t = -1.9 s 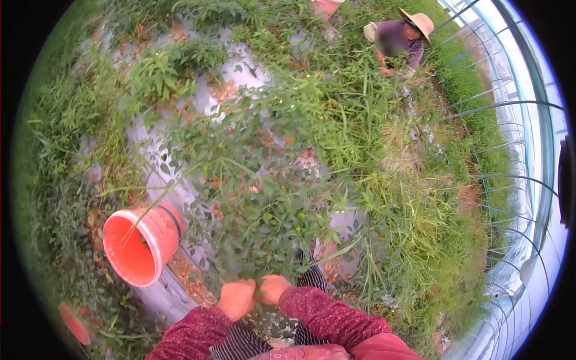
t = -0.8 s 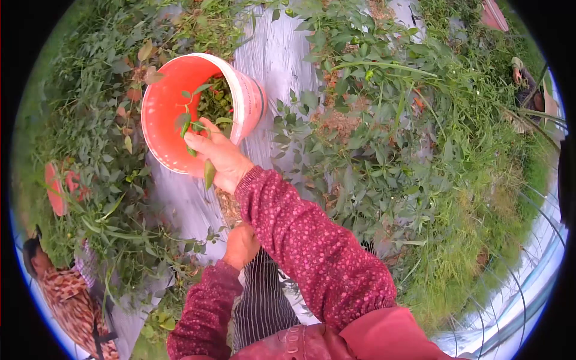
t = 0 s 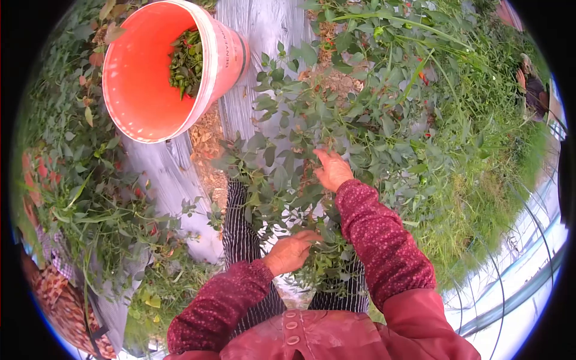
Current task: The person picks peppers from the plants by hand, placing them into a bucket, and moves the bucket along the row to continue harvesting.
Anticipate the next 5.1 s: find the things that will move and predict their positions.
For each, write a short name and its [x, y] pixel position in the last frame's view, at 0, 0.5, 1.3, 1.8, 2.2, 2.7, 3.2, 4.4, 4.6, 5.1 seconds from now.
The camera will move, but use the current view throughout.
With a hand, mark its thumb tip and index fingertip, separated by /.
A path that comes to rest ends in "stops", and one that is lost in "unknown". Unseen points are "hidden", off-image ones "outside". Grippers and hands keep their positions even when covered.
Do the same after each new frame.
handful of green peppers: hidden hidden hidden hidden hidden hidden [398, 126] [442, 197] [481, 189] hidden
left hand: [304, 252]/[316, 241] [308, 172]/[315, 161] [360, 131]/[358, 127] [353, 120]/[356, 113] [389, 131]/[395, 126] [371, 81]/[365, 78] [385, 150]/[389, 145] [425, 202]/[429, 193] [469, 191]/[466, 189] [381, 80]/[375, 75]
right hand: [319, 173]/[317, 153] [316, 190]/[310, 177] [362, 185]/[365, 171] [363, 186]/[366, 171] [367, 180]/[370, 166] [369, 170]/[369, 160] [403, 151]/[397, 137] [392, 180]/[392, 172] [384, 186]/[386, 175] [379, 205]/[375, 189]

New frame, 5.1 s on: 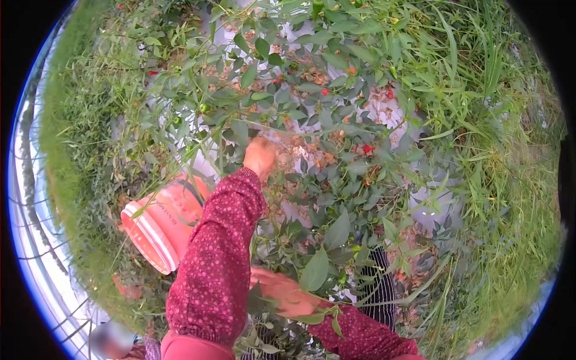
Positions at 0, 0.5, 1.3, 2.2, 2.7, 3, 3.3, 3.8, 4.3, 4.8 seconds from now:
handful of green peppers: hidden hidden hidden [257, 223] [231, 204] [219, 195] hidden hidden hidden hidden
left hand: [275, 149]/[274, 145] [267, 132]/[269, 133] [247, 229]/[246, 220] [265, 218]/[263, 224] [231, 167]/[228, 164] [224, 177]/[229, 182] [220, 173]/[224, 180] [274, 187]/[269, 172] [307, 255]/[307, 249] [304, 270]/[305, 266]
right hand: [271, 308]/[255, 295] [265, 291]/[246, 272] [258, 267]/[256, 242] [258, 264]/[253, 267] [252, 280]/[243, 264] [254, 269]/[247, 257] [262, 259]/[258, 227] [303, 283]/[308, 258] [319, 312]/[312, 294] [347, 271]/[342, 263]

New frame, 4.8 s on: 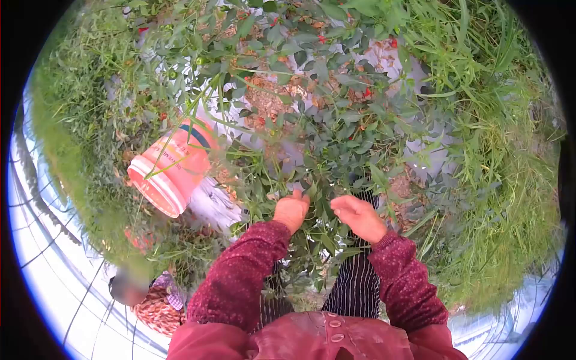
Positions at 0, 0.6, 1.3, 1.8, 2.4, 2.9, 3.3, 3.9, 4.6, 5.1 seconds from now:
left hand: [300, 207]/[300, 203] [283, 191]/[283, 183] [305, 207]/[308, 204] [304, 199]/[306, 193] [333, 155]/[335, 148] [335, 173]/[331, 165] [324, 168]/[329, 153] [339, 167]/[331, 157] [338, 168]/[330, 162] [337, 178]/[334, 171]
right hand: [337, 212]/[333, 204] [296, 202]/[295, 192] [353, 190]/[351, 187] [326, 154]/[337, 158] [360, 166]/[357, 167] [347, 164]/[343, 164] [341, 166]/[343, 164] [339, 174]/[341, 168] [338, 178]/[340, 169] [347, 173]/[345, 166]

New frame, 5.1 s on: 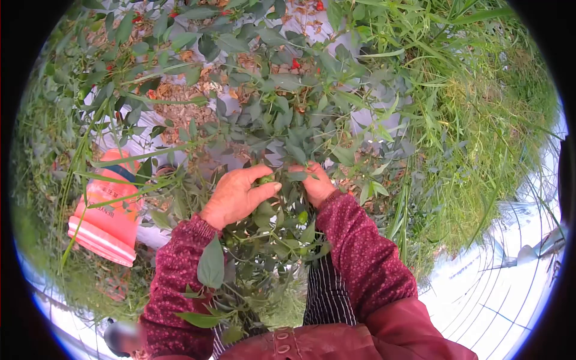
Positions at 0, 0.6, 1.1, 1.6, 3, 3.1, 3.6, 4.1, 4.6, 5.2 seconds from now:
handful of green peppers: [265, 181] [259, 216] [272, 226] [287, 236] [274, 254] [276, 255] [283, 238] [283, 214] [269, 219] [249, 224]
handful of green peppers: hidden hidden hidden hidden [321, 210] [323, 194] [311, 178] [301, 165] hidden hidden
left hand: [278, 189]/[272, 178] [265, 221]/[258, 205] [295, 235]/[294, 214] [293, 244]/[292, 224] [279, 263]/[281, 245] [283, 267]/[285, 249] [292, 248]/[293, 231] [295, 222]/[293, 206] [278, 227]/[280, 213] [258, 231]/[263, 223]
right hand: [289, 171]/[284, 163] [309, 179]/[299, 164] [312, 181]/[301, 168] [331, 192]/[322, 183] [312, 216]/[318, 178] [310, 196]/[318, 151] [279, 144]/[275, 129] [293, 170]/[299, 159] [240, 142]/[236, 138] [274, 161]/[283, 149]

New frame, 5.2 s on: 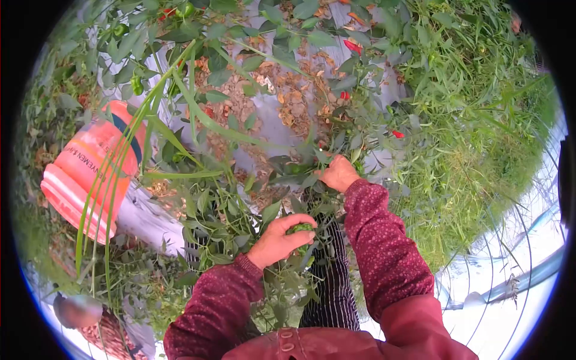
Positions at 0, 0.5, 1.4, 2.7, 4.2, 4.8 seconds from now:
handful of green peppers: [301, 229] [303, 199] hidden hidden [250, 253] [116, 268]
handful of green peppers: hidden hidden hidden [365, 218] [313, 257] [86, 261]
left hand: [312, 236]/[314, 229] [315, 203]/[314, 193] [329, 221]/[327, 211] [334, 227]/[335, 219] [266, 268]/[263, 234] [120, 277]/[114, 252]
right hand: [313, 175]/[319, 166] [347, 191]/[343, 181] [354, 180]/[344, 163] [353, 226]/[357, 209] [313, 241]/[285, 221] [129, 196]/[140, 181]

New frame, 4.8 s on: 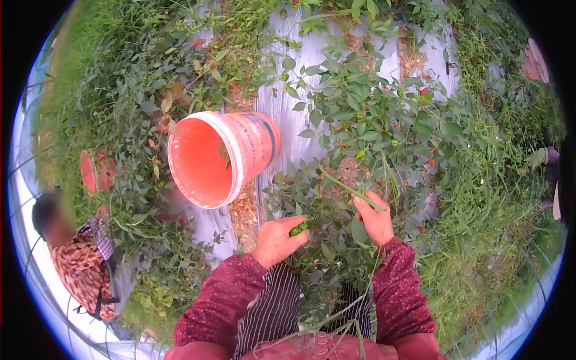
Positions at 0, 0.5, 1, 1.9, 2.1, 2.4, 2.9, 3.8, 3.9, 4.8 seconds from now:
handful of green peppers: [310, 212] [206, 170] hidden hidden hidden hidden hidden hidden hidden hidden
left hand: [308, 234]/[302, 219] [178, 173]/[181, 166] [352, 225]/[353, 222] [387, 232]/[386, 229] [398, 231]/[396, 228] [394, 249]/[398, 246] [387, 262]/[394, 252] [381, 241]/[383, 239] [385, 246]/[385, 244] [393, 248]/[391, 245]
right hand: [356, 201]/[356, 198] [197, 179]/[208, 160] [414, 230]/[408, 232] [375, 234]/[376, 228] [381, 241]/[383, 234] [384, 245]/[388, 237] [385, 244]/[387, 237] [382, 245]/[386, 236] [382, 244]/[388, 235] [405, 225]/[409, 221]

